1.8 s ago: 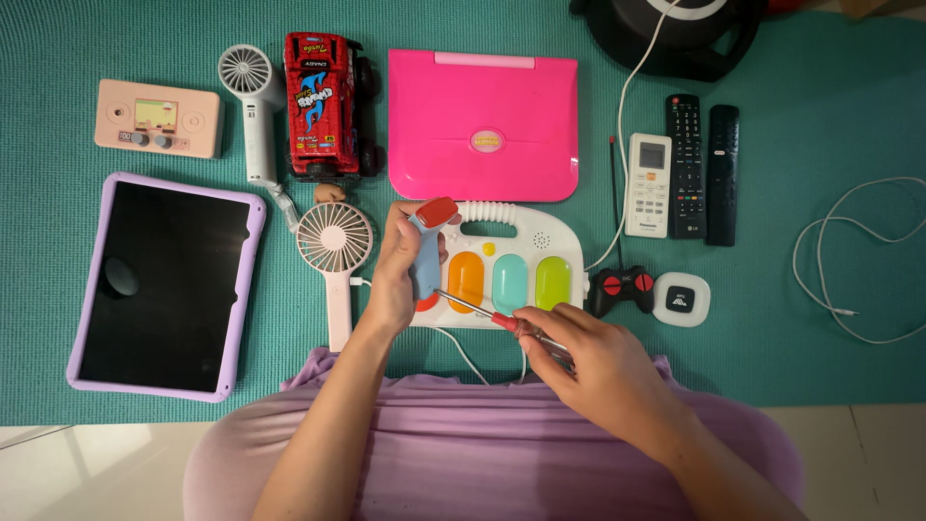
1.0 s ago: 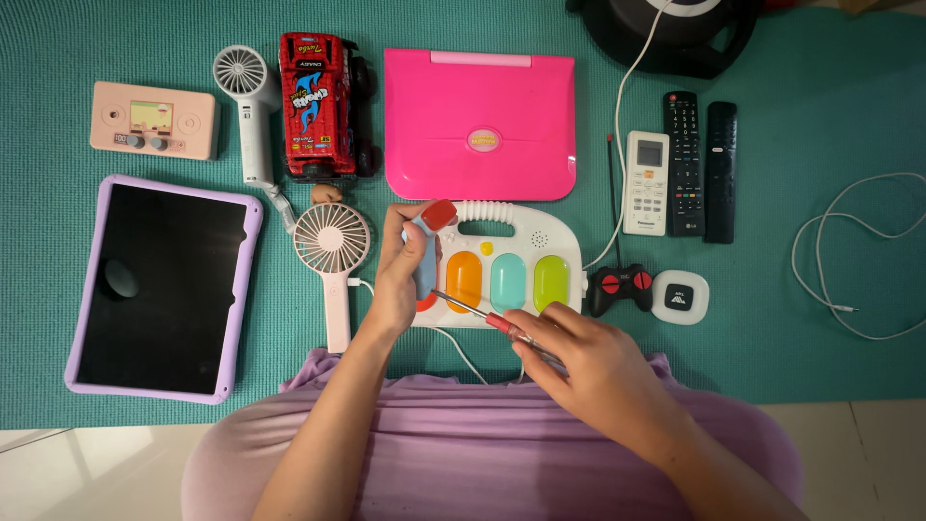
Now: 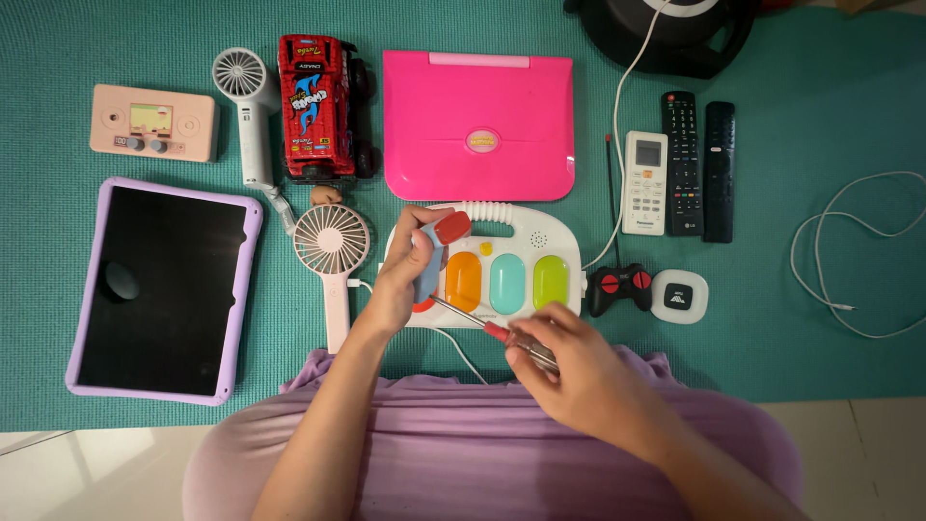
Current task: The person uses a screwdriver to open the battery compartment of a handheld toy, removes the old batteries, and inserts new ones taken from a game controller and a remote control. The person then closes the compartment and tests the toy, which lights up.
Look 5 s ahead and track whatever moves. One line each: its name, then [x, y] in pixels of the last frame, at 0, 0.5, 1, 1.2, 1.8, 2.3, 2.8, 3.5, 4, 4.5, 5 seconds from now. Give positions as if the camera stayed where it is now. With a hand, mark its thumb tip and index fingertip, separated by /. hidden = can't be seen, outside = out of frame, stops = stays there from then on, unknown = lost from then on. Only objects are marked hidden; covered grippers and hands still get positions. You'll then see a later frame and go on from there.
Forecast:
light blue toy scanner with red head: [433, 258] [426, 254] [428, 258] [430, 259] [431, 259] [433, 262] [432, 263] [427, 259] [416, 252] [459, 266] [458, 266]
red-handled screwdriver: [496, 331] [497, 316] [497, 329] [498, 319] [501, 321] [501, 331] [500, 335] [499, 334] [507, 329] [539, 258] [598, 195]
left hand: [416, 229]/[447, 222] [404, 223]/[440, 224] [404, 223]/[440, 227] [409, 225]/[443, 231] [405, 224]/[441, 232] [413, 229]/[446, 233] [411, 231]/[447, 235] [398, 226]/[438, 231] [378, 217]/[422, 215] [424, 228]/[479, 230] [422, 225]/[480, 232]
right hand: [515, 356]/[511, 339] [521, 343]/[518, 322] [522, 357]/[521, 331] [529, 343]/[522, 319] [522, 346]/[522, 324] [523, 356]/[523, 327] [516, 363]/[521, 335] [512, 362]/[511, 335] [520, 356]/[518, 328] [539, 288]/[552, 264] [587, 210]/[598, 205]

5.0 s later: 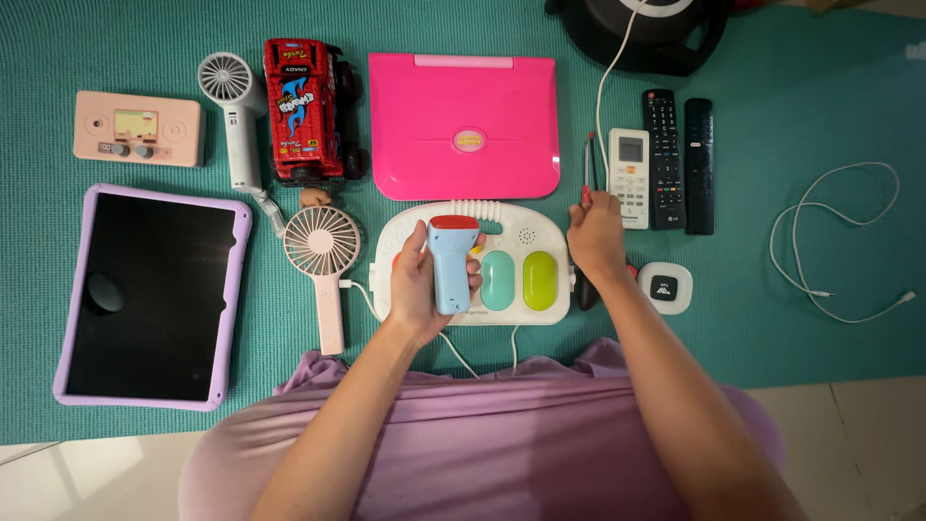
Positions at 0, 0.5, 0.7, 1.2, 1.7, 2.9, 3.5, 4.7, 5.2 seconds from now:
light blue toy scanner with red head: [451, 262] [454, 262] [452, 261] [451, 262] [455, 266] [443, 261] [449, 265] [455, 261] [454, 242]
light blue battery cover: [453, 282] [454, 283] [453, 282] [452, 283] [453, 286] [444, 282] [453, 286] [502, 251] [496, 263]
left hand: [415, 222]/[472, 228] [418, 223]/[472, 225] [417, 223]/[469, 225] [425, 225]/[474, 237] [428, 229]/[478, 244] [408, 222]/[460, 234] [422, 229]/[452, 241] [417, 226]/[479, 241] [457, 239]/[451, 212]
right hand: [576, 208]/[586, 202] [568, 210]/[581, 206] [564, 210]/[582, 199] [456, 315]/[458, 275] [461, 318]/[463, 281] [457, 317]/[463, 295] [462, 320]/[459, 270] [509, 252]/[496, 244] [499, 267]/[492, 240]

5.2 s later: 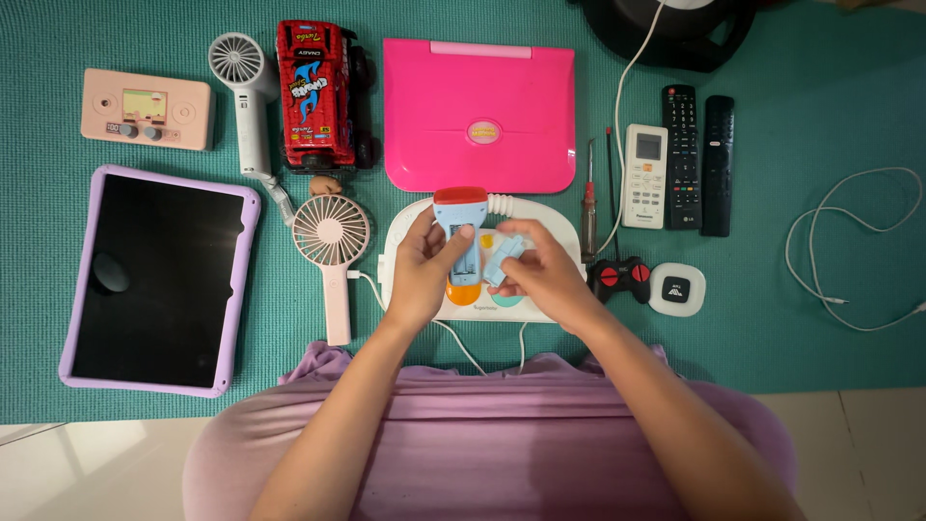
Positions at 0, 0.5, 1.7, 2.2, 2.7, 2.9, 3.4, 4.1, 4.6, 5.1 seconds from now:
light blue toy scanner with red head: [462, 234] [469, 239] [488, 232] [490, 226] [493, 226] [494, 229] [488, 239] [481, 239] [481, 251] [480, 263]
light blue battery cover: [503, 258] [498, 282] hidden [525, 253] [526, 253] [524, 255] [517, 265] hidden hidden hidden
black game controller with antenna: [619, 279] [619, 279] [619, 279] [619, 279] [619, 279] [619, 279] [619, 279] [603, 278] [651, 317] [803, 328]
left hand: [465, 232]/[459, 203] [469, 236]/[458, 205] [470, 239]/[477, 230] [471, 236]/[480, 224] [474, 237]/[481, 223] [477, 240]/[482, 226] [463, 232]/[486, 227] [465, 233]/[493, 226] [464, 248]/[489, 241] [502, 272]/[502, 252]
right hand: [506, 262]/[500, 234] [482, 265]/[479, 259] [497, 246]/[499, 245] [496, 245]/[503, 240] [498, 245]/[505, 236] [498, 245]/[502, 239] [499, 258]/[504, 241] [608, 301]/[603, 246] [653, 334]/[628, 285] [788, 346]/[777, 257]

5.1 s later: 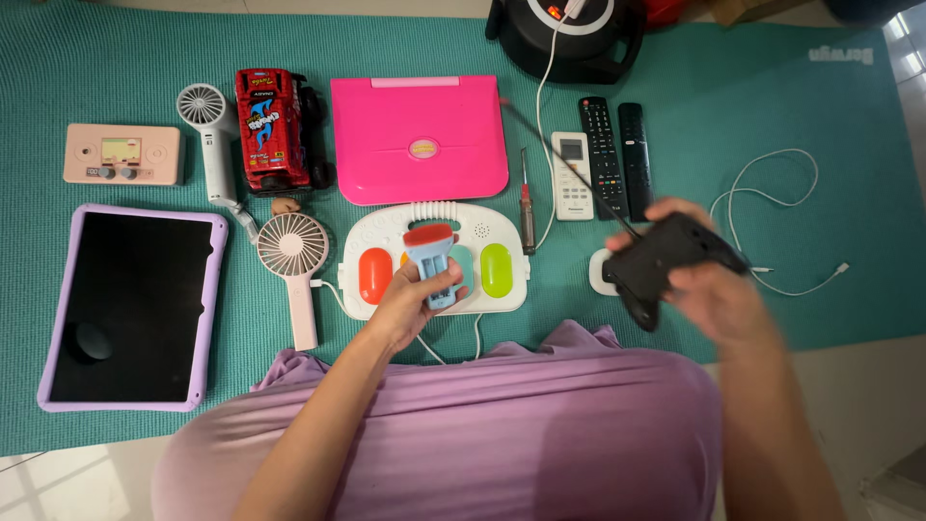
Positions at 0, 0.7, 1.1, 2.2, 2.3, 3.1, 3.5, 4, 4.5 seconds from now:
light blue toy scanner with red head: [431, 263] [408, 266] [410, 266] [421, 271] [421, 271] [404, 259] [411, 261] [415, 268] [417, 270]
black game controller with antenna: [668, 260] [469, 246] [463, 239] [473, 248] [473, 248] [464, 239] [470, 241] [464, 234] [467, 234]
black battery cover: [670, 255] [462, 236] [458, 228] [471, 236] [473, 235] [655, 261] [638, 271] stops
right hand: [665, 280]/[647, 212] [480, 253]/[493, 217] [481, 251]/[504, 225] [481, 268]/[508, 242] [486, 261]/[510, 240] [663, 249]/[666, 247] [612, 199]/[618, 185] [481, 254]/[488, 223] [464, 251]/[497, 222]

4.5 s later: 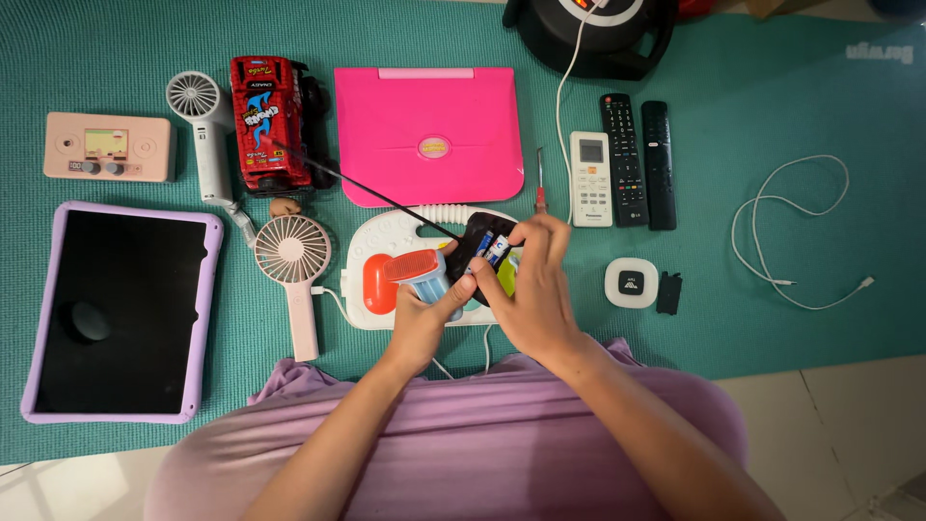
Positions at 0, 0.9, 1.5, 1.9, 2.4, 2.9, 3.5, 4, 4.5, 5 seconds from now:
light blue toy scanner with red head: [425, 279] [425, 277] [430, 281] [432, 285] [435, 280] [424, 271] [556, 260] [567, 280] [449, 271] [440, 268]
black game controller with antenna: [485, 252] [480, 260] [484, 274] [487, 283] [491, 275] [478, 275] [598, 277] [596, 288] [577, 292] [577, 292]
blue and white battery: [495, 253] [511, 286] [518, 277] [517, 286] [507, 297] [577, 266] [665, 227] [673, 225] [519, 292] [482, 293]
blue and white battery: [483, 249] [479, 261] [490, 268] [497, 273] [491, 279] [497, 262] [628, 216] [640, 214] [476, 281] [447, 280]
left hand: [470, 280]/[455, 245] [467, 285]/[463, 254] [475, 302]/[467, 266] [480, 313]/[474, 270] [477, 300]/[473, 276] [465, 282]/[467, 287] [583, 275]/[575, 278] [594, 285]/[578, 294] [411, 254]/[464, 258] [401, 259]/[449, 252]
right hand: [478, 263]/[517, 234] [475, 293]/[487, 219] [483, 292]/[486, 236] [485, 305]/[489, 244] [483, 301]/[477, 250] [481, 295]/[471, 272] [626, 211]/[629, 192] [640, 210]/[642, 200] [480, 279]/[480, 256] [449, 283]/[456, 260]

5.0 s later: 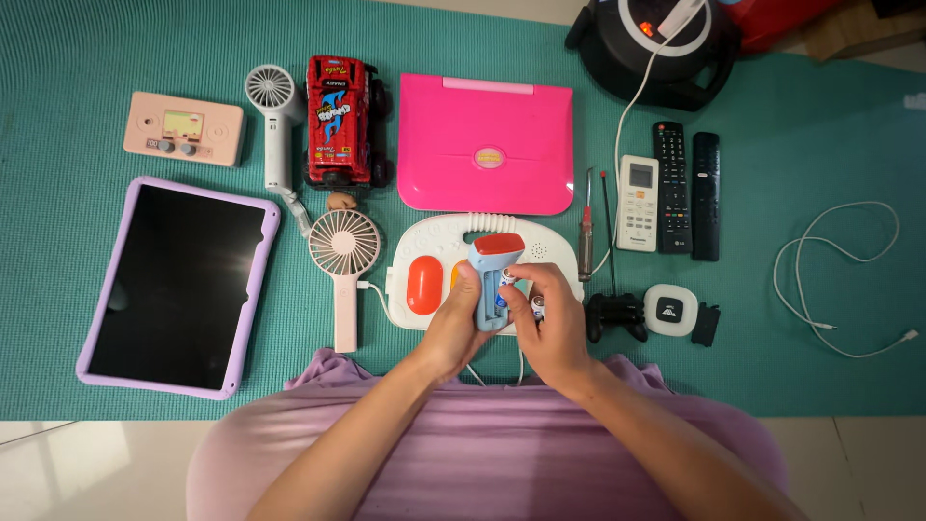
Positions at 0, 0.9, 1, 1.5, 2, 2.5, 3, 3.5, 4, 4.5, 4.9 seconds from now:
light blue toy scanner with red head: [493, 278] [489, 275] [489, 275] [511, 291] [593, 314] [579, 293] [548, 273] [444, 261] [451, 261] [452, 258] [439, 257]
black game controller with antenna: [615, 314] [615, 314] [615, 314] [615, 314] [615, 314] [611, 314] [602, 297] [516, 272] [519, 272] [513, 278] [505, 279]
blue and white battery: [537, 307] [534, 302] [535, 300] [659, 260] [658, 291] [658, 317] [657, 339] [609, 266] [598, 266] [577, 276] [562, 282]
blue and white battery: [503, 291] [501, 290] [503, 289] [617, 241] [638, 317] [625, 328] [622, 322] [563, 252] [556, 247] [530, 270] [519, 266]
left hand: [459, 266]/[501, 263] [455, 261]/[501, 264] [456, 260]/[503, 262] [540, 307]/[527, 293] [598, 342]/[575, 309] [599, 314]/[570, 296] [590, 298]/[578, 290] [486, 269]/[481, 270] [489, 279]/[493, 267] [492, 281]/[494, 274] [480, 278]/[470, 272]
right hand: [504, 294]/[514, 272] [502, 291]/[517, 268] [502, 290]/[517, 267] [631, 232]/[642, 212] [631, 296]/[628, 288] [621, 312]/[622, 323] [620, 304]/[612, 298] [566, 247]/[569, 229] [557, 248]/[563, 230] [527, 282]/[506, 265] [532, 282]/[498, 265]

